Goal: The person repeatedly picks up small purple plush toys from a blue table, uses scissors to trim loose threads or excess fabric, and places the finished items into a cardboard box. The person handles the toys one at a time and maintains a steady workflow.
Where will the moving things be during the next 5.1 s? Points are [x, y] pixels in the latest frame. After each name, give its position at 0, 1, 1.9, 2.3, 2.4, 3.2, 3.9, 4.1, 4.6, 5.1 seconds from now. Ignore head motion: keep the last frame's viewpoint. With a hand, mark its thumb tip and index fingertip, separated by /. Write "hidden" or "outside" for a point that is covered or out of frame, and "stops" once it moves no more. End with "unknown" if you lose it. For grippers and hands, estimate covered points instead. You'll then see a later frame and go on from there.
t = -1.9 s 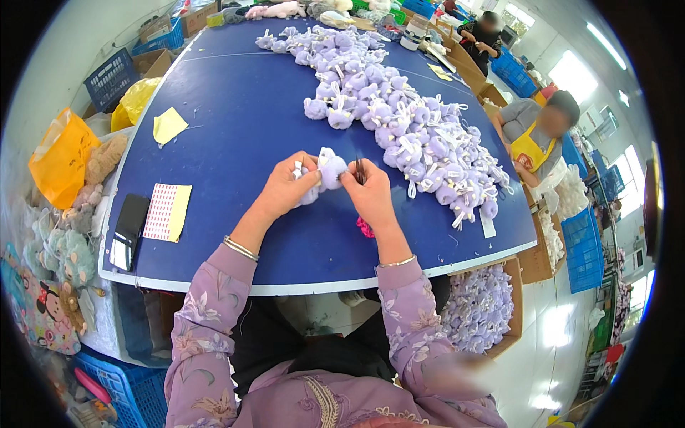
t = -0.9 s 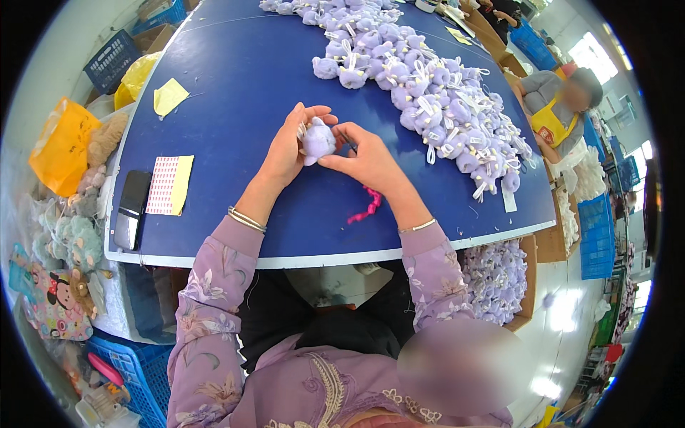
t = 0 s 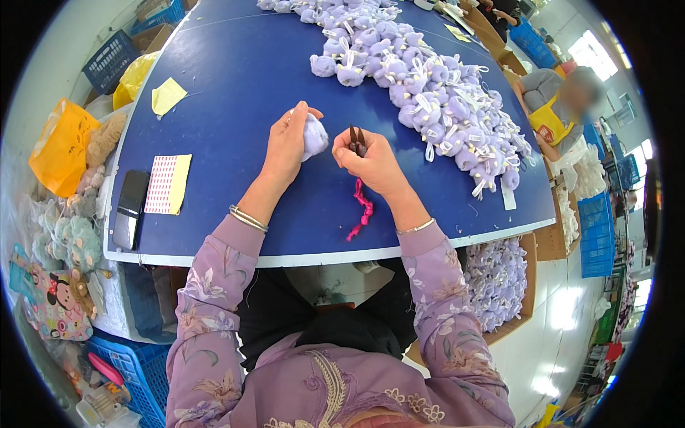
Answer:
thread snips with pink cord: [356, 142] [332, 145] [352, 143] [369, 150] [369, 150] [372, 127] [371, 111] [367, 106] [363, 109] [366, 120]
small purple plush toy: [312, 136] [310, 132] [321, 134] [350, 135] [353, 133] [338, 141] hidden hidden hidden hidden
left hand: [301, 104]/[318, 117] [294, 101]/[310, 114] [304, 107]/[325, 117] [335, 140]/[345, 123] [338, 137]/[345, 124] [337, 131]/[334, 135] [490, 419]/[495, 413] [496, 404]/[492, 401] [499, 406]/[494, 404] [523, 385]/[512, 388]
right hand: [338, 151]/[339, 154] [330, 153]/[336, 162] [332, 147]/[340, 133] [364, 122]/[351, 141] [369, 119]/[354, 138] [356, 117]/[355, 132] [359, 109]/[355, 120] [355, 103]/[349, 112] [354, 107]/[353, 117] [354, 117]/[354, 133]

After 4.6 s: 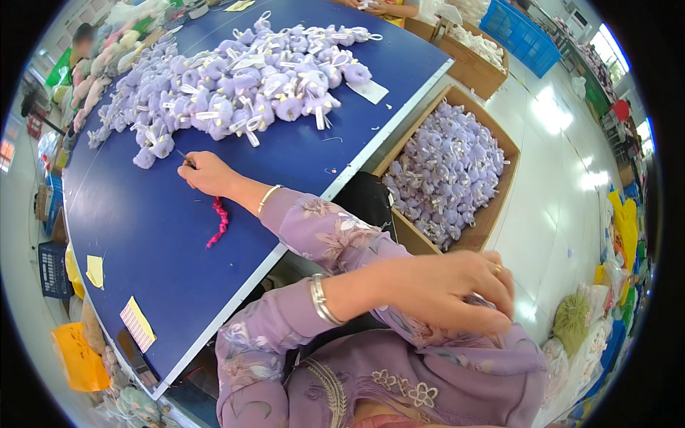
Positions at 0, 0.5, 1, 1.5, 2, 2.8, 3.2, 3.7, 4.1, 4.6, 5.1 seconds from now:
thread snips with pink cord: [187, 160] [191, 168] [218, 190] [227, 184] [263, 101] [264, 119] [258, 108] [260, 90] [307, 85] [189, 205] [178, 152]
pile of purple plush toys: [219, 88] [219, 88] [219, 88] [239, 102] [270, 80] [276, 83] [261, 66] [279, 64] [278, 75] stops
left hand: [493, 331]/[494, 323] [486, 312]/[488, 309] [114, 122]/[126, 116] [151, 96]/[154, 85] [215, 80]/[215, 67] [204, 58]/[208, 51] [154, 76]/[156, 69] [226, 125]/[214, 116] [187, 176]/[177, 168] [115, 187]/[107, 189] [90, 156]/[88, 166]
right hand: [179, 167]/[189, 172] [182, 177]/[194, 185] [205, 200]/[225, 201] [215, 195]/[229, 192] [255, 118]/[263, 128] [251, 129]/[259, 138] [245, 116]/[254, 130] [251, 95]/[255, 109] [295, 78]/[285, 93] [179, 214]/[196, 224] [170, 162]/[172, 175]

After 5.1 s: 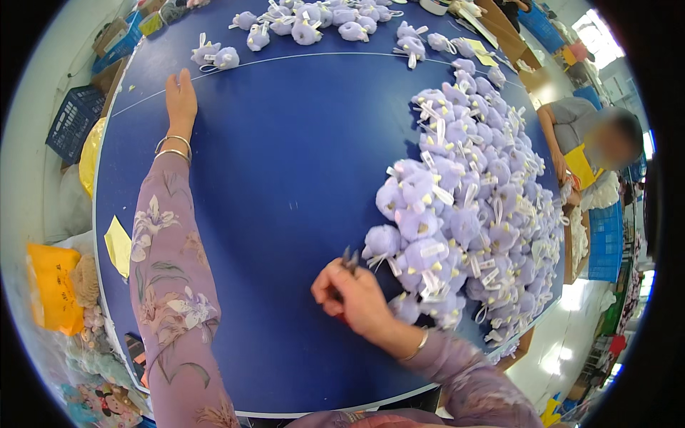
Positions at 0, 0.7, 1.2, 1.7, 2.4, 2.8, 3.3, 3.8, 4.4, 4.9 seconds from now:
thread snips with pink cord: [349, 264] [276, 208] [231, 170] [232, 158] [222, 166] [224, 173] [226, 182] [243, 200] [257, 152] [319, 330]
pile of purple plush toys: [471, 203] [471, 203] [471, 203] [471, 203] [471, 203] [451, 182] [449, 170] [450, 167] [461, 192] [481, 221]
left hand: [186, 70]/[174, 74] [197, 28]/[206, 30] [333, 16]/[343, 26] [378, 5]/outside [371, 5]/[377, 3] [458, 111]/[465, 100] [239, 26]/[249, 24] [410, 108]/[418, 100] [240, 13]/[261, 19] [383, 145]/[378, 125]
right hand: [330, 266]/[324, 291] [247, 153]/[260, 159] [225, 169]/[244, 169] [224, 153]/[237, 167] [215, 159]/[222, 174] [227, 165]/[229, 186] [223, 187]/[230, 208] [241, 213]/[239, 228] [240, 157]/[245, 180] [305, 351]/[310, 341]

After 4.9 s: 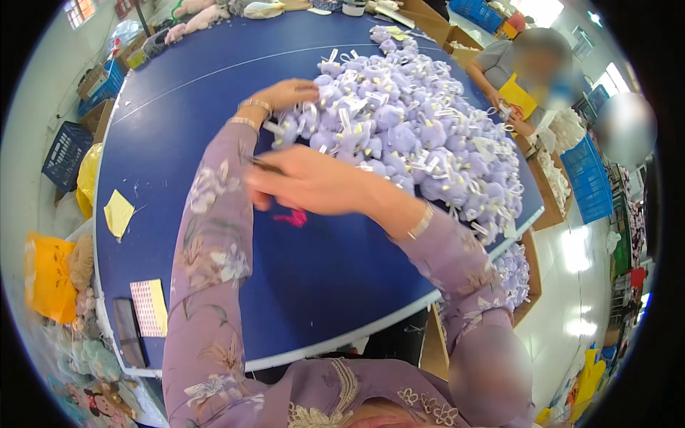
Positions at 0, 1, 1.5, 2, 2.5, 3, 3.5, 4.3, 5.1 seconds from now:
thread snips with pink cord: [268, 168] [451, 262] [445, 259] [460, 249] [443, 259] [442, 262] [430, 314] [392, 339] [388, 347]
pile of purple plush toys: [412, 128] [437, 158] [447, 159] [461, 280] stops
small purple plush toy: hidden [411, 272] [411, 272] [411, 272] [430, 278] [423, 294] [412, 339] [362, 363] [362, 373]
small purple plush toy: hidden hidden hidden hidden hidden hidden [333, 222] [320, 263] [320, 263]
left hand: [316, 96]/[314, 91] [204, 132]/[200, 122] [341, 136]/[332, 118] [344, 273]/[329, 224] [382, 285]/[380, 251] [371, 266]/[360, 238] [335, 247]/[326, 228] [361, 350]/[356, 327] [358, 367]/[354, 353]
right hand: [256, 181]/[267, 199] [443, 254]/[431, 253] [437, 249]/[426, 255] [455, 241]/[437, 241] [425, 262]/[440, 246] [428, 272]/[417, 262] [413, 322]/[407, 307] [375, 349]/[378, 336] [373, 358]/[378, 356]

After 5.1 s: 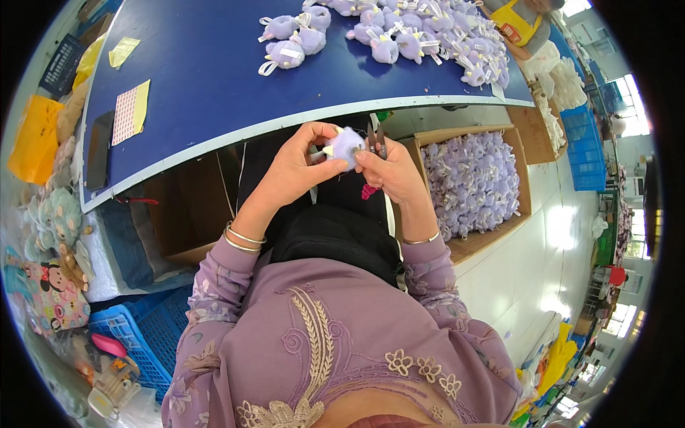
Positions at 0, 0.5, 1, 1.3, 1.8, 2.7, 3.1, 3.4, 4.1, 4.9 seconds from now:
thread snips with pink cord: [376, 141] [383, 146] [443, 158] [448, 150] [400, 140] [393, 147] [435, 151] [395, 155] [396, 159] [381, 160]
small purple plush toy: [346, 148] [351, 151] [418, 148] hidden hidden hidden hidden hidden hidden hidden
small purple plush toy: [309, 41] [309, 41] [309, 41] [309, 39] [342, 111] [361, 156] [355, 151] [359, 150] [360, 148] [349, 164]
small purple plush toy: [286, 55] [286, 55] [286, 55] [277, 45] [317, 126] [329, 183] [327, 181] [338, 183] [342, 182] [336, 193]
left hand: [340, 159]/[336, 143] [339, 154]/[333, 156] [326, 106]/[324, 90] [316, 48]/[301, 19] [341, 125]/[338, 103] [342, 148]/[351, 151] [336, 162]/[358, 137] [353, 163]/[359, 136] [362, 169]/[360, 133] [356, 177]/[359, 149]
right hand: [359, 153]/[364, 159] [364, 152]/[369, 153] [431, 155]/[435, 156] [436, 144]/[440, 150] [384, 144]/[379, 138] [385, 155]/[384, 157] [426, 151]/[418, 149] [375, 158]/[377, 149] [372, 165]/[377, 167] [365, 173]/[372, 171]

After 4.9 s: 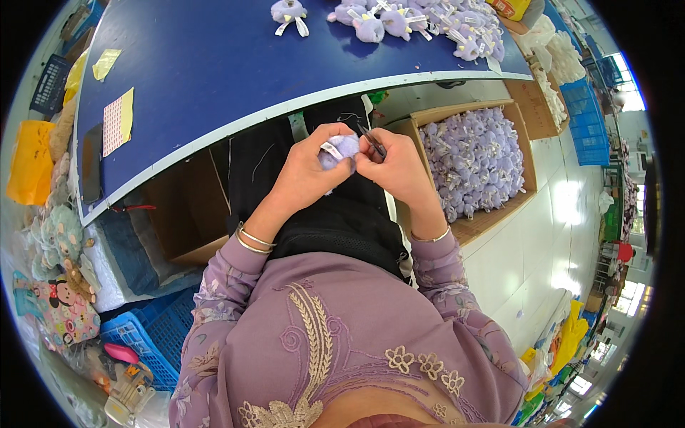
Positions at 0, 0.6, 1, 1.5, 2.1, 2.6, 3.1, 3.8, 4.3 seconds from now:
thread snips with pink cord: [374, 143] [386, 140] [484, 131] [379, 141] [391, 141] [391, 129] [391, 126] [450, 128] [421, 126]
small purple plush toy: [340, 150] [359, 144] hidden hidden hidden hidden hidden hidden hidden
small purple plush toy: [330, 182] [339, 166] [328, 152] [357, 125] [332, 140] [348, 144] [351, 150] hidden hidden
small purple plush toy: [287, 12] [287, 12] [287, 12] [287, 12] [287, 12] [287, 12] [287, 12] [302, 3] [314, 19]
small purple plush toy: hidden hidden hidden hidden hidden hidden hidden [350, 13] [352, 36]
left hand: [348, 163]/[349, 134] [357, 160]/[359, 129] [318, 117]/[345, 122] [338, 134]/[350, 120] [332, 141]/[334, 120] [340, 148]/[349, 130] [350, 154]/[354, 139] [347, 10]/outside [354, 48]/[344, 18]
right hand: [358, 158]/[365, 156] [369, 154]/[368, 135] [463, 126]/[465, 121] [354, 144]/[357, 129] [373, 138]/[366, 126] [371, 130]/[373, 141] [373, 124]/[375, 139] [438, 122]/[431, 126] [410, 125]/[404, 131]

